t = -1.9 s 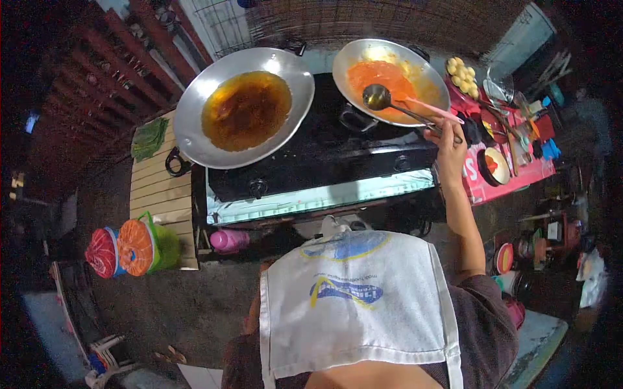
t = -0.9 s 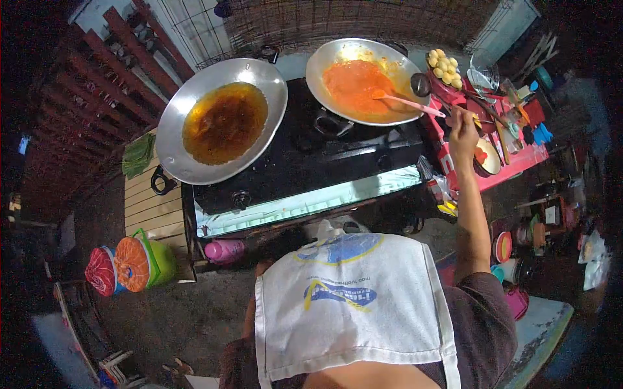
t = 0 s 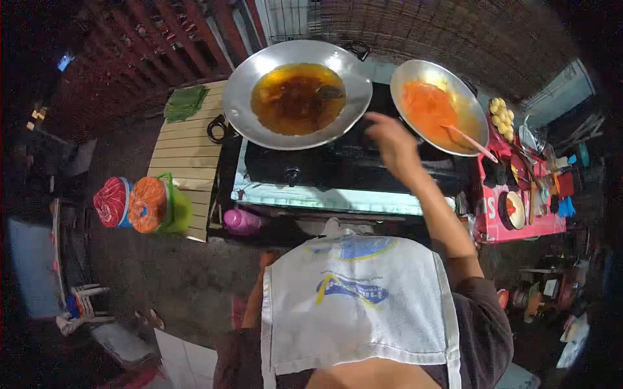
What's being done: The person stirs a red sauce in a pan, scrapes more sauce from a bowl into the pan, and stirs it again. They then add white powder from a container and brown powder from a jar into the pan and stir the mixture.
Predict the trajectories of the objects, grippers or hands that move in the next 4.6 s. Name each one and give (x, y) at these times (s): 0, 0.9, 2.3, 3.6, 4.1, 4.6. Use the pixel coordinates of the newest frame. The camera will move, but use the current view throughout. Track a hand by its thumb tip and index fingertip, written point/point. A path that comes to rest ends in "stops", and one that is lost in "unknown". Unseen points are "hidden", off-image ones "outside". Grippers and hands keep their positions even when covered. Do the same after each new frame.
pink spatula: (470, 140) (461, 134) (488, 110) (467, 151) (473, 134) (469, 147)
metal turner with dark handle: (352, 105) (326, 133) stops
left hand: (271, 288)/(268, 289) (377, 197)/(378, 198) (402, 136)/(401, 140) stops
right hand: (382, 137)/(376, 132) (473, 143)/(476, 129) (502, 118)/(498, 113) (488, 166)/(481, 154) (498, 161)/(490, 143) (490, 163)/(483, 149)

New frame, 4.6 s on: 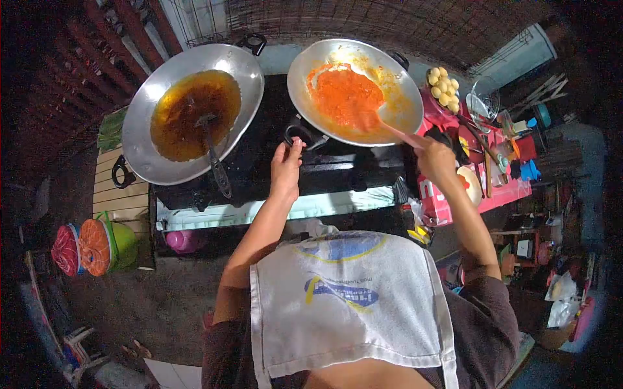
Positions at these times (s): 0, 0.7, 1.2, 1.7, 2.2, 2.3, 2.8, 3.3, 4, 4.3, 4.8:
pink spatula: (395, 132) (413, 112) (361, 92) (352, 90) (352, 82) (367, 76) (389, 95) (403, 121) (403, 101) (381, 97) (417, 118)
right hand: (423, 150)/(413, 134) (426, 108)/(414, 104) (390, 93)/(386, 90) (378, 99)/(367, 90) (369, 90)/(366, 86) (380, 86)/(378, 85) (413, 99)/(403, 95) (421, 116)/(414, 113) (423, 95)/(421, 96) (414, 98)/(408, 96) (437, 101)/(442, 101)

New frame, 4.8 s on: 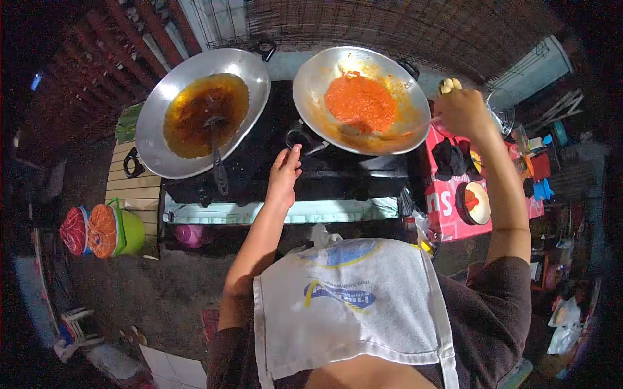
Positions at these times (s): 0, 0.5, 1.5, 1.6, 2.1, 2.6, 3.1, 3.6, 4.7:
pink spatula: (419, 127) (422, 99) (393, 65) (410, 69) (397, 86) (389, 89) (395, 88) (410, 99) (380, 94)
right hand: (440, 110)/(446, 110) (435, 101)/(438, 102) (421, 66)/(411, 62) (426, 67)/(419, 65) (423, 85)/(418, 82) (414, 87)/(414, 86) (418, 85)/(420, 85) (424, 88)/(427, 89) (403, 94)/(407, 92)

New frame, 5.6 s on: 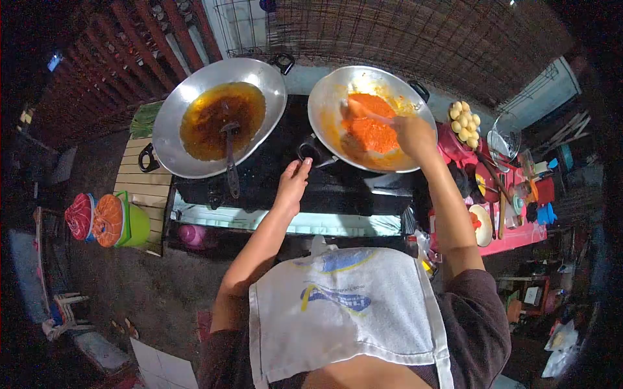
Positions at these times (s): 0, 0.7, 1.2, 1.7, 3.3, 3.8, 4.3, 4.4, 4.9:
pink spatula: (381, 119) (359, 124) (363, 126) (370, 132) (406, 157) (406, 157) (406, 157) (406, 157) (394, 145)
left hand: (310, 160)/(309, 162) (141, 381)/outside (139, 380)/outside (298, 160)/(291, 154) (299, 154)/(297, 157) (273, 185)/(263, 182) (265, 194)/(257, 191) (265, 194)/(256, 189) (283, 193)/(278, 189)
right hand: (394, 129)/(394, 130) (388, 135)/(385, 131) (387, 138)/(383, 132) (399, 143)/(397, 137) (282, 192)/(279, 172) (173, 220)/(165, 262) (208, 313)/(171, 295) (208, 305)/(175, 294) (382, 158)/(374, 149)

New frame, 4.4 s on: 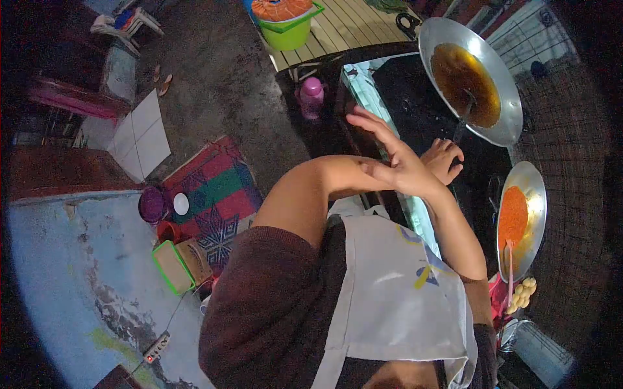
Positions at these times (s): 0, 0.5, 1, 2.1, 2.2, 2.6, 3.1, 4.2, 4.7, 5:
pink spatula: (511, 268) (517, 253) (506, 262) (524, 274) (520, 265) (521, 274) (521, 259) (528, 233) (510, 241) (517, 226)
left hand: (459, 168)/(459, 158) (455, 180)/(455, 173) (483, 178)/(479, 177) (491, 188)/(487, 190) (492, 189)/(487, 190) (493, 189)/(488, 188) (492, 190)/(486, 189) stops
right hand: (365, 168)/(353, 120) (526, 256)/(529, 247) (512, 283)/(524, 272) (538, 279)/(538, 284) (535, 272)/(534, 274) (539, 281)/(541, 283) (530, 263)/(532, 262) (541, 252)/(542, 254) (537, 259)/(533, 260) (527, 247)/(523, 247)

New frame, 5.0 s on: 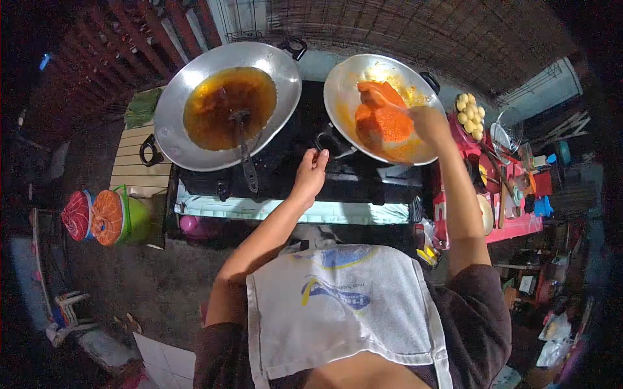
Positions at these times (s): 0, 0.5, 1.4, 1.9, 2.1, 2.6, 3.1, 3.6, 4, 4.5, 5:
pink spatula: (393, 105) (414, 116) (425, 110) (422, 117) (423, 125) (425, 147) (456, 174) (453, 167) (449, 167) stops
left hand: (327, 152)/(325, 156) (326, 151)/(324, 155) (328, 151)/(323, 152) (327, 152)/(324, 153) (327, 151)/(326, 153) (371, 195)/(370, 193) (454, 197)/(456, 197) (457, 185)/(455, 184) (451, 185)/(452, 185) stops
right hand: (415, 117)/(413, 119) (434, 132)/(428, 128) (434, 117)/(435, 116) (435, 120)/(437, 121) (439, 126)/(440, 127) (431, 175)/(430, 165) (457, 203)/(459, 193) (480, 214)/(483, 213) (475, 216)/(482, 216) (485, 239)/(491, 229) (479, 241)/(488, 228)

